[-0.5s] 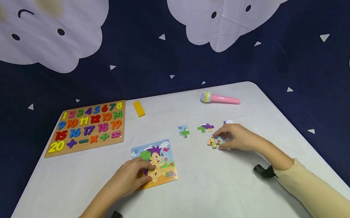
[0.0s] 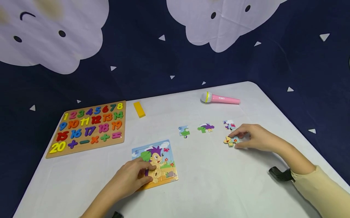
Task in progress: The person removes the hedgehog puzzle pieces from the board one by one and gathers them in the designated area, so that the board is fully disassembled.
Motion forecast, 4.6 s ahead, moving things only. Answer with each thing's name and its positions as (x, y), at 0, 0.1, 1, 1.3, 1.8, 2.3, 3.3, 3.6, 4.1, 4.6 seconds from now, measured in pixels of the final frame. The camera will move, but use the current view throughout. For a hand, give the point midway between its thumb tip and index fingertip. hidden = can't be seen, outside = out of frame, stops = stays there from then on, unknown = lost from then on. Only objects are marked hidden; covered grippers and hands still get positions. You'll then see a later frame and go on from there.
left hand: (155, 176) (155, 176) (155, 175) (155, 175) (155, 175) (154, 174) (144, 175) (144, 176) stops
right hand: (233, 143) (234, 143) (236, 143) (237, 143) (237, 143) (236, 139) (195, 145) (181, 153) (165, 164) (157, 167)

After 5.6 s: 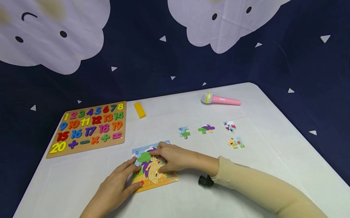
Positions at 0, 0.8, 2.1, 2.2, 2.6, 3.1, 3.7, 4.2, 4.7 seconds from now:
puzzle piece with hedgehog eye and torso: (155, 163) (155, 163) (155, 161) (155, 161) (154, 161) (154, 161) (160, 157) (171, 155) (186, 148)
right hand: (154, 164) (154, 164) (153, 163) (153, 163) (153, 163) (153, 162) (160, 158) (171, 153) (187, 147)

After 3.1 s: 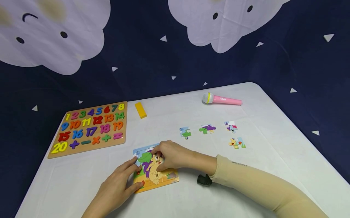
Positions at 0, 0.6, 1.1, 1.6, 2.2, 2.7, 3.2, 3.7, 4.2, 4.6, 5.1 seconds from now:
puzzle piece with hedgehog eye and torso: (155, 161) (161, 157) (171, 155) (187, 148) (207, 144) (212, 144) stops
right hand: (154, 163) (161, 158) (172, 153) (188, 147) (209, 144) (214, 145) stops

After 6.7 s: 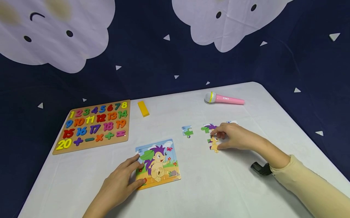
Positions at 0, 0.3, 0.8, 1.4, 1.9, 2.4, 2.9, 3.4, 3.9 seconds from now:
left hand: (147, 176) (147, 175) (144, 174) (142, 168) stops
right hand: (215, 143) (207, 143) (180, 155) (157, 169) (150, 169) (149, 168) (148, 169) stops

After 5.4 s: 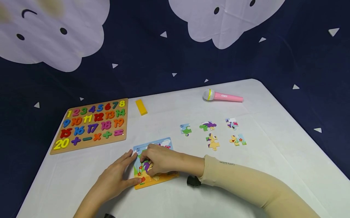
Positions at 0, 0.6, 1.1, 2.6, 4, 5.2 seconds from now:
puzzle piece with purple spines and red flower: (145, 165) (153, 159) (174, 147) (190, 145) stops
right hand: (145, 170) (152, 163) (173, 150) (193, 147) (187, 147) (167, 169)

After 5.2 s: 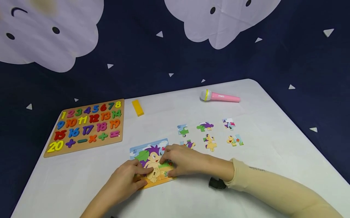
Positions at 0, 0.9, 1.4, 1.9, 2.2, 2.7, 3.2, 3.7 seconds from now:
left hand: (151, 177) (152, 180) (151, 181) (151, 181) (151, 181) (151, 181) (152, 183) (152, 184)

